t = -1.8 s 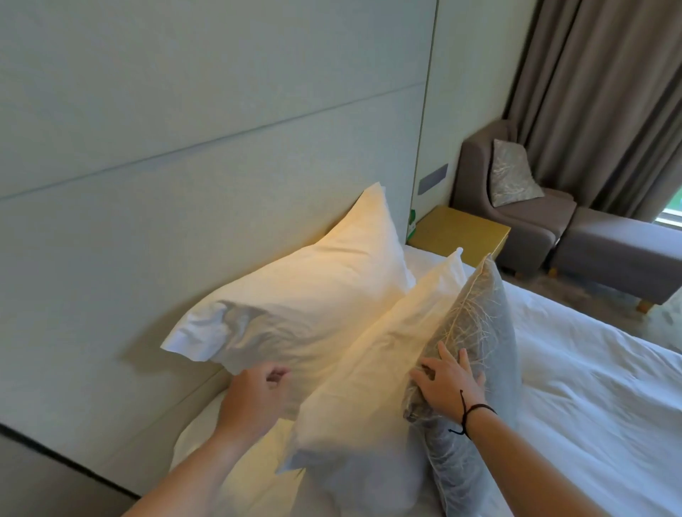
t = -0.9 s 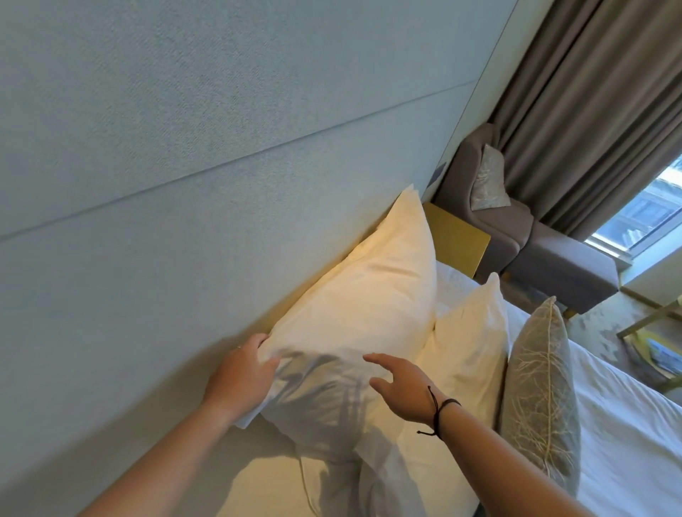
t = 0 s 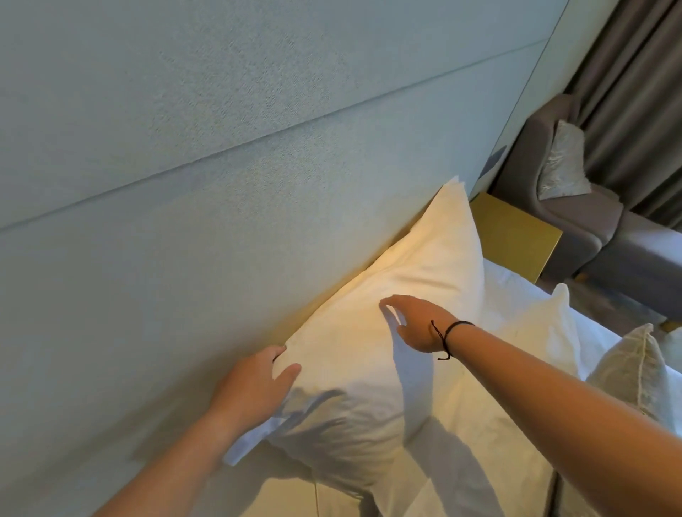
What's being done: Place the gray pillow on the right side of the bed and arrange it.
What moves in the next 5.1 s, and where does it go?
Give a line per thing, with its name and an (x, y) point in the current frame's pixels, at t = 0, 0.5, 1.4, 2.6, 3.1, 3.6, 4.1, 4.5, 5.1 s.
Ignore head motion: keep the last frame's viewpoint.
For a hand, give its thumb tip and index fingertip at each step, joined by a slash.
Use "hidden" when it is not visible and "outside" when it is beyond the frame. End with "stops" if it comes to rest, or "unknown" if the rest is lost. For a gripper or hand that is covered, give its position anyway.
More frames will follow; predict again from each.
large white pillow: (384, 346) (377, 327) (400, 314) (391, 337) (418, 307) (410, 297) (411, 311) (391, 326) (380, 337)
left hand: (297, 361)/(288, 351) (322, 352)/(292, 346) (342, 342)/(319, 348) (363, 294)/(356, 286) (456, 234)/(451, 227) (424, 204)/(437, 204) (379, 271)/(371, 266) (304, 320)/(317, 312) (247, 382)/(255, 363)
right hand: (399, 322)/(383, 300) (403, 290)/(380, 273) (433, 249)/(433, 249) (427, 331)/(446, 321) (440, 316)/(471, 311) (418, 313)/(448, 312) (380, 332)/(416, 317) (365, 342)/(400, 320) (348, 386)/(375, 347)

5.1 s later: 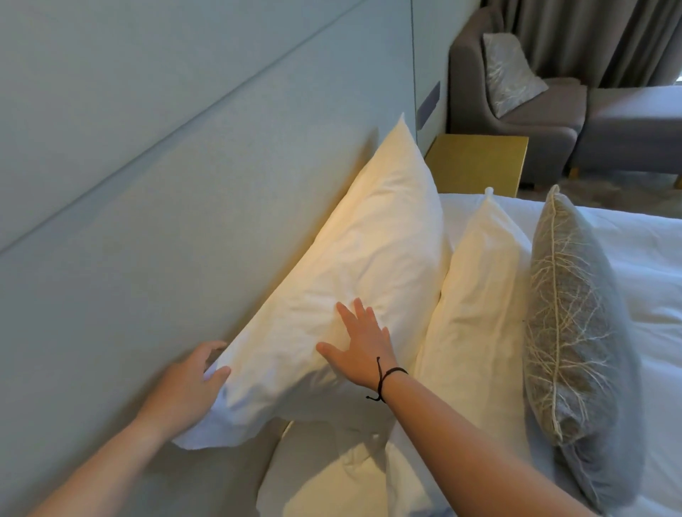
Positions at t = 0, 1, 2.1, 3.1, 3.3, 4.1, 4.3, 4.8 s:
smaller white pillow: (474, 341) (474, 341) (470, 354) (434, 357) (446, 356) (457, 345) (456, 340) (452, 329)
gray pillow with branch pattern: (581, 341) (581, 341) (581, 341) (581, 341) (581, 341) (564, 340) stops
left hand: (228, 367)/(230, 350) (390, 406)/(385, 390) (448, 327)/(426, 345) (367, 424)/(345, 450) (380, 421)/(365, 432) (499, 225)/(484, 238) (500, 207)/(483, 221) (452, 186)/(446, 185)
right hand: (318, 342)/(338, 302) (414, 400)/(428, 358) (449, 401)/(485, 373) (389, 412)/(397, 373) (402, 411)/(403, 378) (526, 319)/(572, 269) (529, 318)/(576, 268) (542, 325)/(585, 296)

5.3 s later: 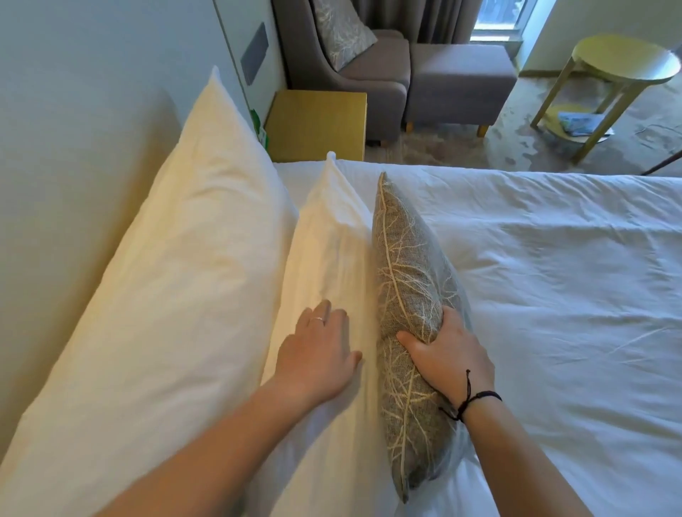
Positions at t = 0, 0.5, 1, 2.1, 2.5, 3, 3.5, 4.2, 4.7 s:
smaller white pillow: (325, 320) (317, 387) (319, 381) (313, 352) (327, 351) (331, 307) (331, 307) (297, 342) (293, 366)
gray pillow with branch pattern: (418, 330) (417, 331) (417, 331) (412, 322) (421, 321) (415, 324) (366, 295) (385, 297) (388, 304)
left hand: (361, 350)/(343, 317) (306, 481)/(277, 439) (298, 493)/(294, 513) (244, 448)/(225, 490) (292, 419)/(277, 402) (419, 344)/(382, 372) (345, 299)/(315, 336) (261, 389)/(250, 373) (225, 468)/(211, 462)
right hand: (400, 330)/(437, 310) (320, 321)/(297, 302) (329, 286)/(332, 290) (375, 306)/(387, 242) (402, 326)/(422, 309) (457, 333)/(466, 326) (389, 291)/(397, 281) (371, 325)/(411, 293) (340, 355)/(392, 299)

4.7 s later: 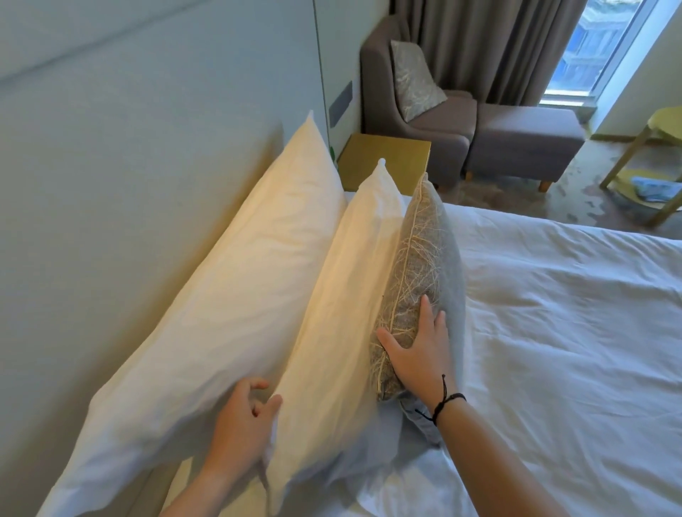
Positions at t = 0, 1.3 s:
smaller white pillow: (341, 330) (331, 345)
gray pillow with branch pattern: (424, 304) (415, 329)
left hand: (279, 395)/(270, 388) (210, 484)/(207, 497)
right hand: (380, 327)/(428, 295) (380, 389)/(417, 354)

